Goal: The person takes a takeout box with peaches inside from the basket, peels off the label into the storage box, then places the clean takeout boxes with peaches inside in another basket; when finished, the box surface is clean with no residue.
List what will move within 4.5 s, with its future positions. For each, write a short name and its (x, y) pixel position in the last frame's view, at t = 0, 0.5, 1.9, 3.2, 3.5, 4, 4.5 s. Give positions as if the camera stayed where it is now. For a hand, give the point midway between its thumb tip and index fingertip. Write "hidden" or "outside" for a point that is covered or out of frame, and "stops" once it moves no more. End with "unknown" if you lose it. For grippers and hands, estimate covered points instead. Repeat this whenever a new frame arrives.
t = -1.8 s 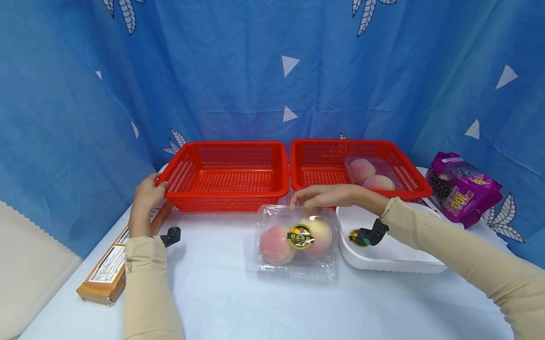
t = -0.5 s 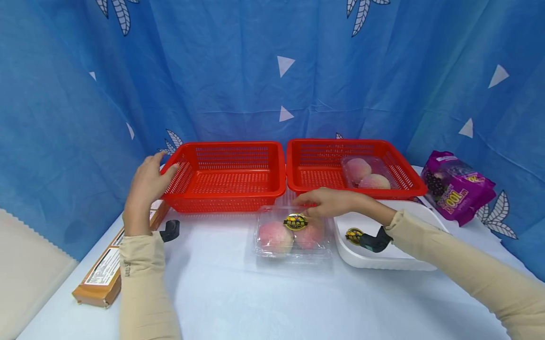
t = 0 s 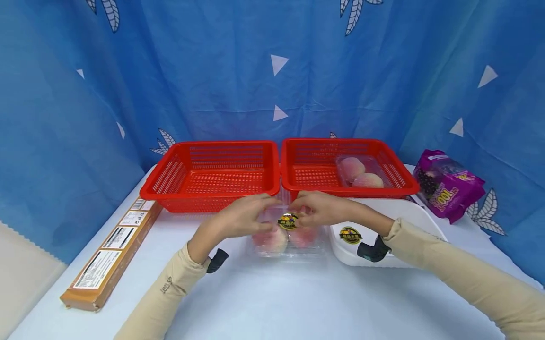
black and gold label sticker: (289, 222) (289, 221) (318, 212) (383, 234) stops
right hand: (293, 219) (289, 220) (320, 209) (381, 233) (380, 233) (383, 235) (388, 234)

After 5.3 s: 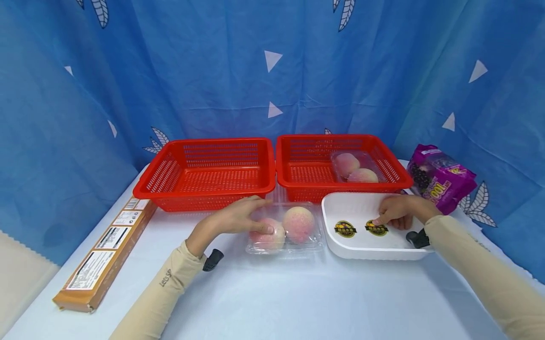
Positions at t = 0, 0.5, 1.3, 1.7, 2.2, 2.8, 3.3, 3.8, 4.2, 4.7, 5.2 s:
clear plastic box with two peaches: (284, 229) (285, 229) (285, 228) (286, 228) (286, 227) (285, 228) (285, 229) (285, 231) (283, 233) (285, 242) (285, 248)
right hand: (382, 228) (382, 228) (383, 227) (383, 227) (382, 227) (361, 217) (303, 207) (286, 214) (290, 218) (292, 225) (291, 230)

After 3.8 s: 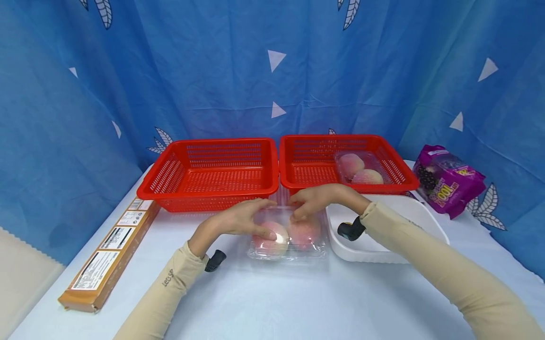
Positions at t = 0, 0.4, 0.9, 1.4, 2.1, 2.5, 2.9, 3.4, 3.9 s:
clear plastic box with two peaches: (288, 232) (287, 235) (288, 244) (288, 250) (293, 238) (307, 216) (318, 172) (321, 142) (318, 150)
left hand: (276, 222) (277, 222) (277, 226) (271, 222) (267, 203) (265, 175) (280, 172) stops
right hand: (290, 216) (294, 220) (295, 227) (294, 232) (303, 227) (325, 207) (341, 167) (341, 136) (333, 144)

